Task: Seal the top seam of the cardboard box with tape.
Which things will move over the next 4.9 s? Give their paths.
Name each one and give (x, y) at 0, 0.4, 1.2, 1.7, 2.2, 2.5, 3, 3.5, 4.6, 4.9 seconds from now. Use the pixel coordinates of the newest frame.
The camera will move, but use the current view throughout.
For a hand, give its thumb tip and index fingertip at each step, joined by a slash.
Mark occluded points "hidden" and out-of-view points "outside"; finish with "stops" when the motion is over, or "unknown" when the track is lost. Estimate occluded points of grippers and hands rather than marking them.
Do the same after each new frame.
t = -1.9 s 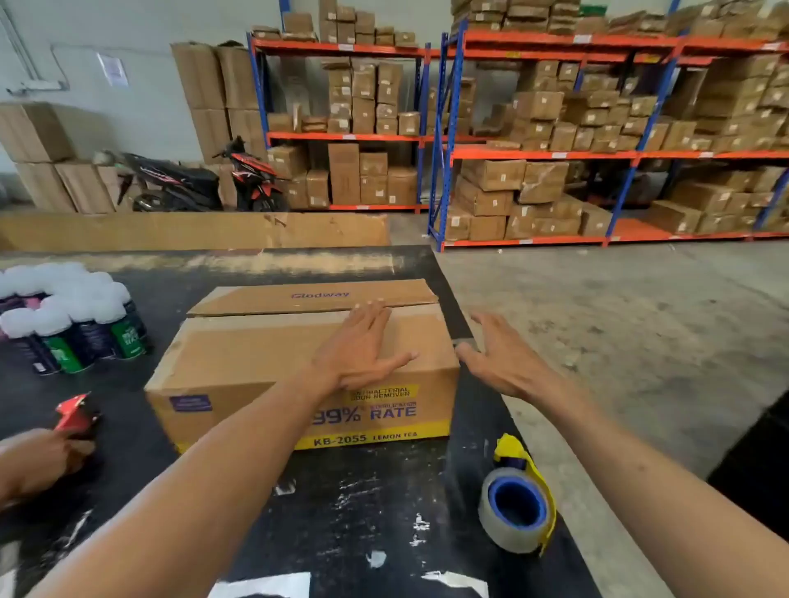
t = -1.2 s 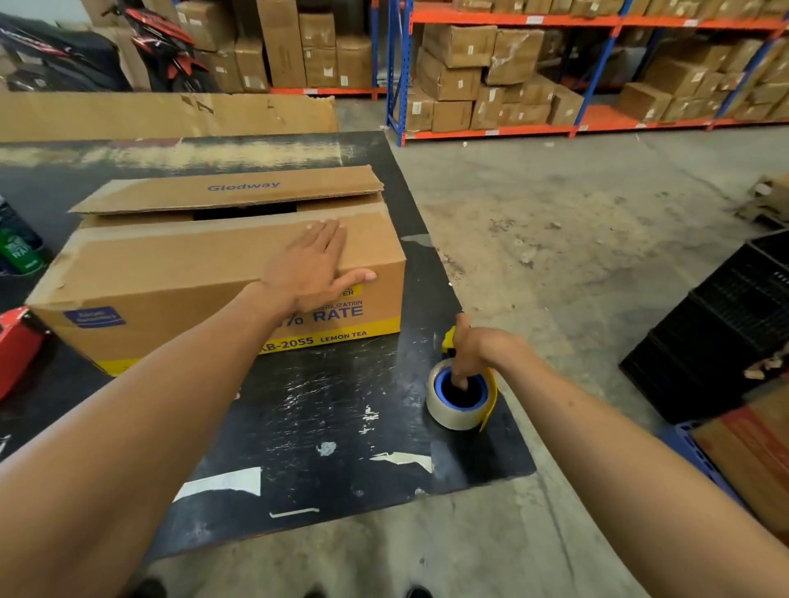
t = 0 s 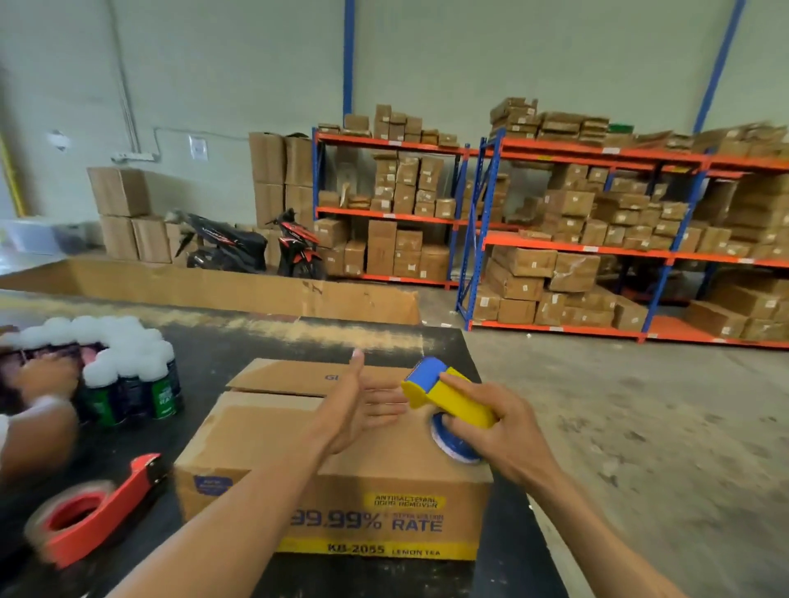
yellow and blue tape dispenser: (451, 409) (361, 381) (319, 346) (337, 352) (325, 323) (325, 325) (321, 363) (307, 375) stops
left hand: (364, 351)/(401, 388) (338, 350)/(344, 357) (297, 331)/(304, 333) (246, 344)/(251, 335) (303, 312)/(318, 331) (304, 325)/(312, 326) (232, 363)/(241, 367) (222, 374)/(224, 385) (206, 391)/(197, 382) (262, 397)/(263, 377)
right hand: (447, 419)/(444, 371) (369, 404)/(367, 356) (334, 367)/(330, 324) (350, 367)/(339, 338) (342, 342)/(338, 307) (344, 343)/(338, 309) (332, 370)/(322, 349) (315, 378)/(301, 362) stops

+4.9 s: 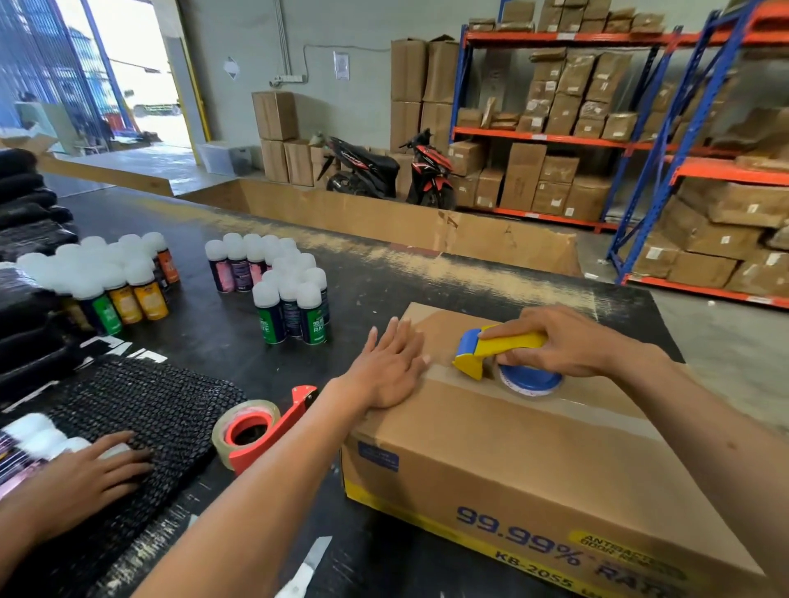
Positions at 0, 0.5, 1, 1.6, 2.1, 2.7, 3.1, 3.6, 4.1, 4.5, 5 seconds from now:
brown Glodway cardboard box: (536, 456) (536, 456) (536, 456) (536, 456) (536, 456) (536, 456) (536, 456) (536, 456) (536, 456) (511, 409) (506, 405)
yellow and blue tape dispenser: (512, 360) (555, 367) (586, 380) (683, 408) (690, 415) (729, 417) (785, 444) (784, 442) outside outside (780, 486)
left hand: (426, 356)/(423, 330) (450, 386)/(436, 337) (528, 425)/(509, 367) (543, 440)/(520, 376) (638, 470)/(572, 382) (686, 494)/(600, 391) (681, 493)/(603, 391) (747, 516)/(665, 406) outside/(724, 443) (699, 514)/(671, 411) (679, 506)/(666, 411)
right hand: (497, 354)/(480, 331) (536, 367)/(517, 341) (567, 381)/(547, 354) (661, 412)/(630, 379) (670, 414)/(645, 387) (710, 419)/(674, 383) (759, 441)/(724, 407) (763, 443)/(723, 408) outside outside/(755, 430) (773, 486)/(726, 438)

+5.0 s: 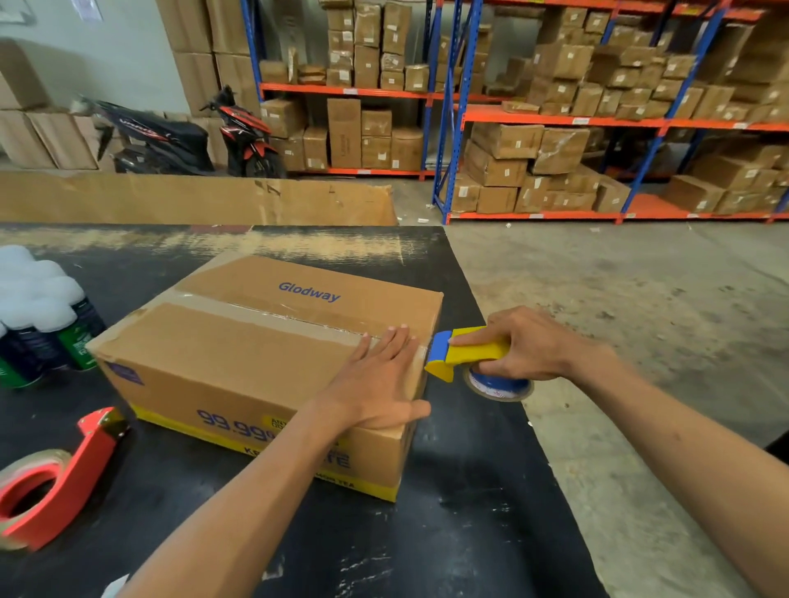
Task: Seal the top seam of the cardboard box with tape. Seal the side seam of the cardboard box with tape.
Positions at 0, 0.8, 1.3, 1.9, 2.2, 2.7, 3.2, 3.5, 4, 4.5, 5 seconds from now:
brown Glodway cardboard box: (277, 370) (299, 362) (381, 344) (375, 355) stops
yellow and blue tape dispenser: (481, 361) (489, 338) (429, 311) (451, 348) (453, 356) (435, 413) (389, 414) (420, 390) (375, 405) (374, 401) (369, 400)
left hand: (428, 401)/(417, 330) (425, 359)/(405, 324) (416, 409)/(399, 333) (414, 409)/(402, 333) (410, 417)/(398, 338) (308, 334)/(366, 372) (329, 392)/(332, 363) (266, 376)/(261, 332) (249, 391)/(239, 361) (205, 408)/(175, 361) (321, 375)/(327, 350)
right hand: (476, 363)/(449, 338) (477, 339)/(462, 309) (423, 303)/(421, 273) (441, 341)/(442, 302) (441, 350)/(443, 306) (439, 436)/(427, 385) (384, 442)/(373, 385) (420, 417)/(397, 364) (379, 443)/(349, 400) (369, 431)/(341, 390) (369, 429)/(340, 391)

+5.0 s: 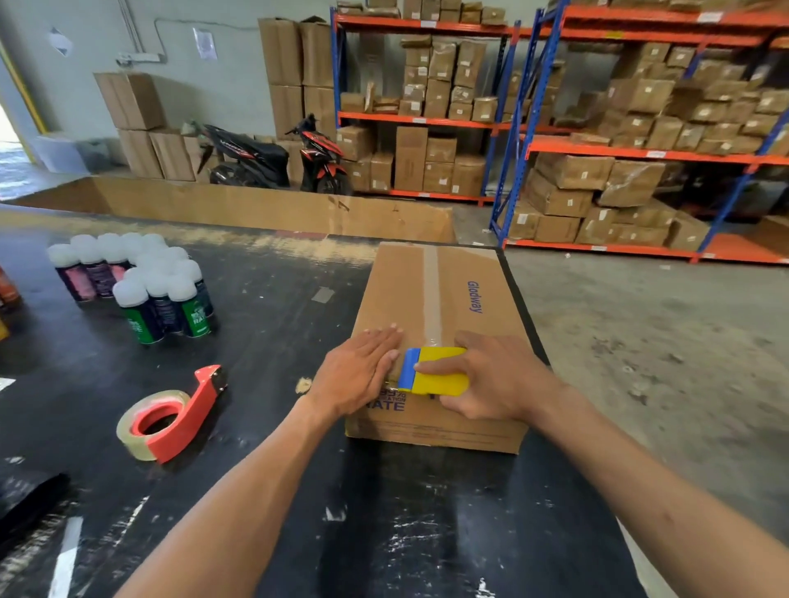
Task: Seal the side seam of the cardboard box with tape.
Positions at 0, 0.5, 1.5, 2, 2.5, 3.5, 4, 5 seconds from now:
brown Glodway cardboard box: (438, 345) (438, 345) (438, 345) (438, 345) (438, 345) (438, 345) (410, 345) (423, 344)
yellow and blue tape dispenser: (436, 372) (508, 375) (509, 376) (573, 384) (586, 387) (595, 365) (561, 331) (557, 323)
left hand: (394, 353)/(397, 335) (394, 354)/(394, 327) (449, 381)/(460, 339) (463, 384)/(467, 340) (508, 390)/(512, 347) (543, 369)/(515, 337) (494, 389)/(458, 326) (479, 390)/(479, 323)
right hand: (435, 396)/(412, 363) (514, 406)/(483, 372) (512, 398)/(481, 372) (581, 411)/(545, 382) (603, 416)/(564, 378) (608, 412)/(586, 379) (558, 354)/(544, 321) (547, 321)/(542, 288)

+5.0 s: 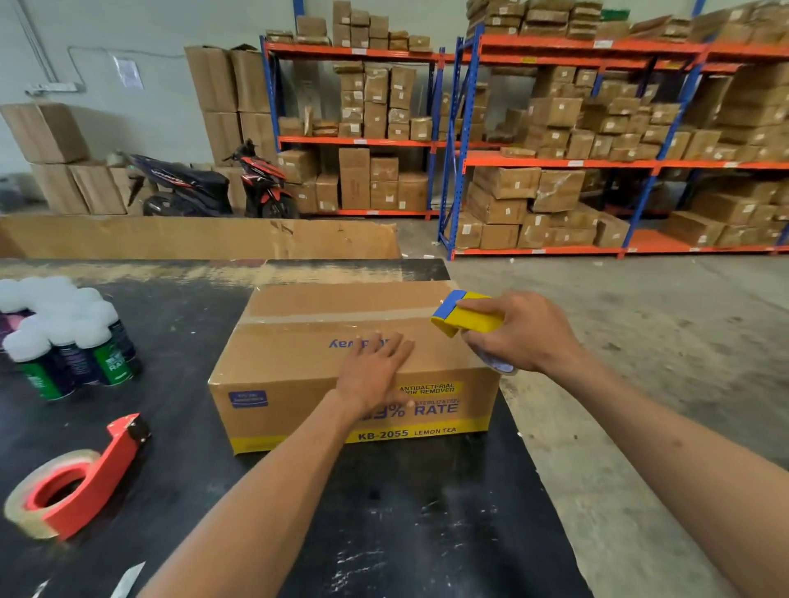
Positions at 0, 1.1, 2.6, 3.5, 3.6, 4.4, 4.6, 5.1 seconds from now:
yellow and blue tape dispenser: (476, 329) (478, 328) (413, 347) (395, 372) (387, 370) (364, 372) (359, 377) (350, 378)
left hand: (415, 404)/(411, 336) (358, 395)/(374, 362) (366, 393)/(378, 357) (344, 353)/(355, 347) (336, 358)/(348, 348) (268, 362)/(261, 349) (267, 370)/(260, 358) (268, 379)/(232, 358)
right hand: (466, 328)/(460, 296) (466, 323)/(466, 292) (397, 344)/(400, 306) (396, 400)/(385, 348) (383, 398)/(371, 347) (368, 396)/(341, 365) (357, 399)/(332, 368) (345, 395)/(323, 367)

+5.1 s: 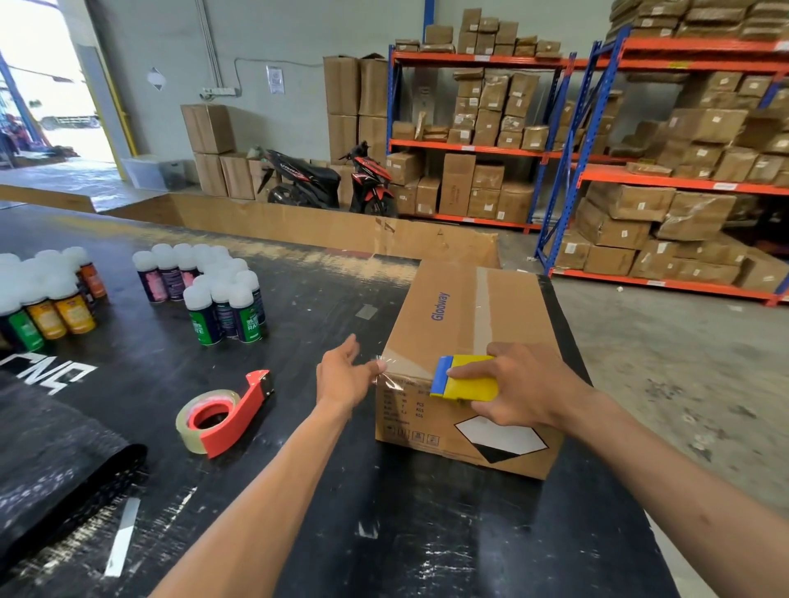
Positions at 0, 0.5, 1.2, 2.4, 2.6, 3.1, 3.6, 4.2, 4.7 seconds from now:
yellow and blue tape dispenser: (470, 380) (469, 377) (473, 377) (563, 399) (563, 397) (566, 400) (603, 401) (638, 407) (598, 447)
left hand: (385, 364)/(353, 339) (424, 364)/(430, 343) (422, 383)/(422, 362) (460, 392)/(471, 352) (466, 392)/(477, 351) (497, 396)/(508, 360) (530, 401)/(542, 356) (525, 403)/(541, 367) (544, 403)/(547, 363)
right hand: (464, 395)/(443, 363) (462, 394)/(443, 362) (471, 397)/(449, 363) (570, 427)/(536, 396) (566, 416)/(533, 389) (574, 426)/(538, 395) (611, 427)/(574, 394) (651, 440)/(613, 400) (637, 508)/(605, 467)

